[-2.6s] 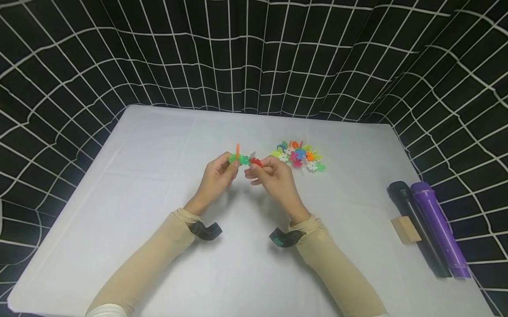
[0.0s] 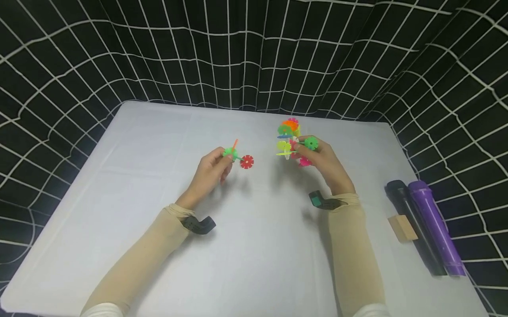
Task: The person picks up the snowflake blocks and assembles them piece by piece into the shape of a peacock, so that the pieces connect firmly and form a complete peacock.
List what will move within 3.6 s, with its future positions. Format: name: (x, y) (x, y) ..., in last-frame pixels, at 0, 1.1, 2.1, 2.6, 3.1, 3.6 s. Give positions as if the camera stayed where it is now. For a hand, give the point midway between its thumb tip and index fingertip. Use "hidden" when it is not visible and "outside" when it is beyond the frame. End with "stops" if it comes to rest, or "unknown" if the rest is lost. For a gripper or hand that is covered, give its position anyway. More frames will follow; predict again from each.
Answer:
large multicolored snowflake block assembly: (294, 144) (261, 162) (259, 165) (260, 167) (257, 165) hidden
right hand: (300, 146) (271, 157) (268, 160) (264, 157) (263, 157) unknown

